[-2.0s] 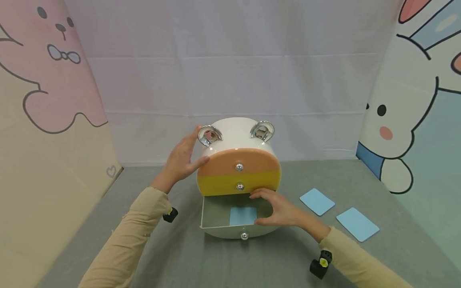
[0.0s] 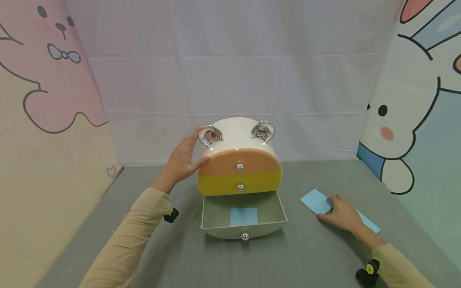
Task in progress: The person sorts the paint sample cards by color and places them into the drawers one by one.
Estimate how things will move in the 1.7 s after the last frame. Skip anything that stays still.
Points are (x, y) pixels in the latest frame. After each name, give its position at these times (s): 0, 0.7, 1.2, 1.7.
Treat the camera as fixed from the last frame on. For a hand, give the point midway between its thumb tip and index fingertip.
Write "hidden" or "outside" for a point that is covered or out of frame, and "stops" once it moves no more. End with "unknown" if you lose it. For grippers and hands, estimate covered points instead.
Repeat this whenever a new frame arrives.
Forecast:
light blue paint sample card: (317, 202) (316, 191) (307, 186) (282, 195)
right hand: (322, 209) (323, 198) (314, 194) (292, 201)

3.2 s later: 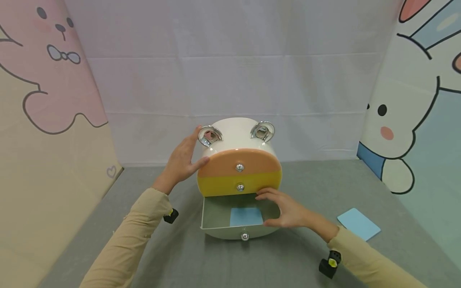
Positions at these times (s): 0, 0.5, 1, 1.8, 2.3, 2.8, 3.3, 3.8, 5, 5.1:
light blue paint sample card: (359, 225) (359, 225) (359, 225) (359, 225) (358, 224) (357, 224) (342, 213) (320, 197) (266, 203) (263, 204)

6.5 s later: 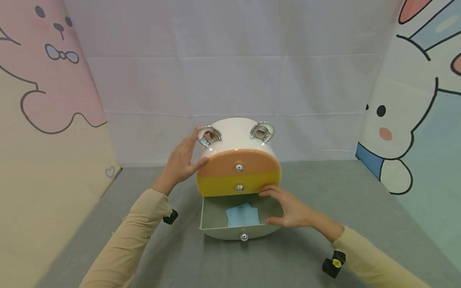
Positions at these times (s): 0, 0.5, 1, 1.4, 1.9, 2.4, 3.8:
light blue paint sample card: (246, 217) (246, 217) (246, 217) (246, 217) (245, 214) (242, 204) hidden
gray-green drawer with silver knob: (243, 222) (243, 222) (243, 222) (243, 221) (243, 218) (242, 211) (240, 201)
right hand: (261, 209) (268, 219) (249, 246) (244, 238) (246, 232) (243, 220) (240, 204)

